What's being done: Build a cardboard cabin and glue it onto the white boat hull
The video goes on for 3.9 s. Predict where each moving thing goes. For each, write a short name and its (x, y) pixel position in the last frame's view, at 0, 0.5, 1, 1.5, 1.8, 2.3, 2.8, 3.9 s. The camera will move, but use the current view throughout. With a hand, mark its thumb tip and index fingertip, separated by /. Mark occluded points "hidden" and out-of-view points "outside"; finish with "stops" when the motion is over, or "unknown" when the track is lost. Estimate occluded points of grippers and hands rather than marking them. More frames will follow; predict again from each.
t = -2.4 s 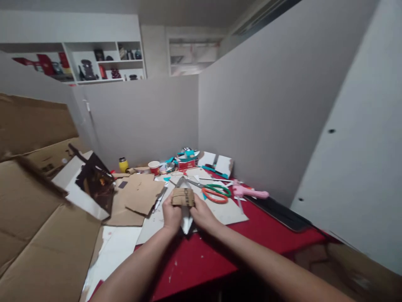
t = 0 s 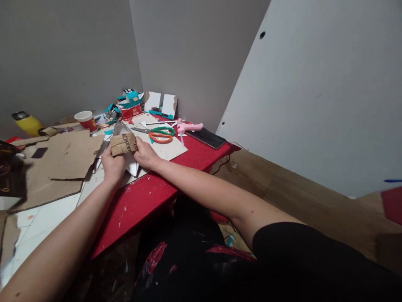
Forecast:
white boat hull: (128, 155) (128, 156) (127, 156) (129, 156) (129, 158) (133, 160) (132, 156) (122, 162)
left hand: (123, 152)/(126, 145) (123, 152)/(125, 145) (123, 152)/(125, 145) (122, 154)/(125, 145) (123, 154)/(125, 145) (125, 157)/(127, 147) (124, 154)/(129, 146) (116, 159)/(114, 144)
right hand: (135, 151)/(129, 143) (134, 152)/(129, 144) (134, 152)/(129, 144) (134, 152)/(128, 143) (134, 152)/(126, 144) (134, 155)/(126, 146) (134, 150)/(127, 141) (122, 156)/(107, 145)

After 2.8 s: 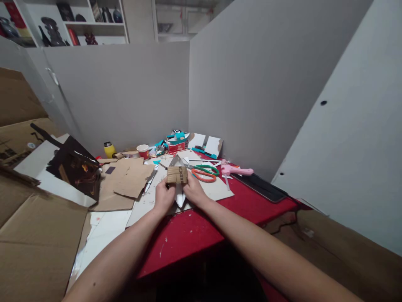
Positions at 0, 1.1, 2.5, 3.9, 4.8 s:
curved printed cardboard strip: (177, 174) (169, 178) (170, 176) (170, 179) (172, 184)
white boat hull: (179, 186) (170, 190) (172, 186) (172, 188) (173, 190)
left hand: (174, 184)/(178, 177) (165, 186)/(165, 172) (166, 181)/(171, 179) (166, 183)/(167, 172) (170, 188)/(171, 175)
right hand: (181, 182)/(176, 172) (173, 185)/(164, 174) (175, 181)/(172, 173) (177, 184)/(166, 169) (181, 185)/(164, 178)

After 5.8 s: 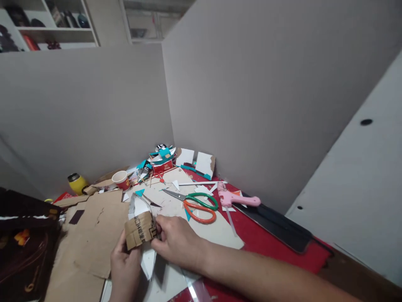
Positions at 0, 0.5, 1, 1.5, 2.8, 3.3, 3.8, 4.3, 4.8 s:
curved printed cardboard strip: (140, 230) (143, 230) (149, 233) (151, 231) (151, 236) stops
white boat hull: (144, 242) (148, 242) (153, 247) (153, 245) (156, 249) (156, 250) (154, 249) stops
left hand: (142, 240)/(138, 225) (144, 241)/(139, 226) (142, 249)/(137, 223) (140, 246)/(139, 219) (148, 245)/(152, 225) (145, 250)/(150, 228) (144, 247)/(141, 221) (144, 249)/(141, 219) (143, 251)/(145, 227)
right hand: (155, 240)/(157, 236) (161, 238)/(161, 229) (164, 240)/(157, 233) (163, 247)/(155, 211) (160, 255)/(164, 241) (160, 253)/(155, 230) (157, 250)/(152, 228) (156, 249)/(149, 226) (156, 250)/(148, 227)

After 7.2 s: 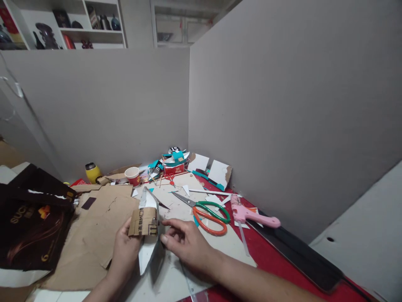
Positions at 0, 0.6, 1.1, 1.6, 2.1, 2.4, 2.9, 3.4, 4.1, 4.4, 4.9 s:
curved printed cardboard strip: (144, 221) (153, 234) (155, 232) (161, 218) (170, 201) (169, 199) stops
white boat hull: (148, 236) (156, 241) (158, 240) (164, 230) (174, 212) (174, 217) (171, 214) (169, 212) stops
left hand: (149, 227)/(145, 215) (144, 246)/(148, 231) (147, 244)/(149, 228) (155, 234)/(147, 216) (152, 231)/(148, 217) (155, 239)/(157, 224) (158, 248)/(165, 237) (163, 252)/(164, 255) (153, 239)/(153, 242) (120, 219)/(114, 200) (121, 215)/(115, 200)
right hand: (161, 239)/(158, 225) (163, 249)/(159, 250) (168, 246)/(159, 249) (171, 233)/(164, 237) (179, 215)/(181, 220) (178, 212)/(181, 220) unknown

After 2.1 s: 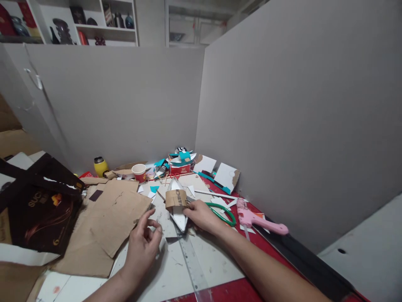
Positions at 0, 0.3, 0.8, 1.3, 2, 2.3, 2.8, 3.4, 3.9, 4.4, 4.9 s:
torn brown cardboard sheet: (118, 219) (118, 219) (118, 219) (118, 219) (118, 219) (121, 221) (122, 220) (83, 191) stops
left hand: (158, 226)/(154, 212) (161, 234)/(163, 220) (164, 242)/(170, 232) (168, 246)/(168, 250) (159, 233)/(159, 236) (126, 212)/(121, 193) (127, 208)/(121, 194) (80, 177)/(80, 168) (82, 170)/(79, 159) (149, 184)/(144, 185) (151, 185)/(148, 182)

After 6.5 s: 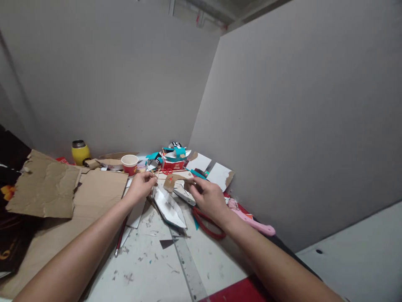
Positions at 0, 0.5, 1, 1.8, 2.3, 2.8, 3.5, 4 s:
curved printed cardboard strip: (178, 179) (181, 199) (178, 200) (149, 169) (142, 177) (140, 175) (136, 191) (131, 187)
thin wooden stick: (160, 178) (182, 177) (182, 181) (212, 175) (190, 173) (169, 169) hidden hidden
left hand: (159, 178)/(159, 181) (182, 184)/(178, 184) (184, 181)/(184, 186) (150, 168)/(147, 165) (138, 171)/(138, 169) (137, 173)/(136, 178) (135, 181)/(130, 182) (128, 156)/(127, 158)
right hand: (190, 186)/(186, 186) (185, 202)/(189, 211) (182, 210)/(184, 219) (214, 180)/(213, 189) (190, 174)/(191, 179) (174, 173)/(174, 177) (191, 220)/(183, 211) (190, 222)/(182, 221)

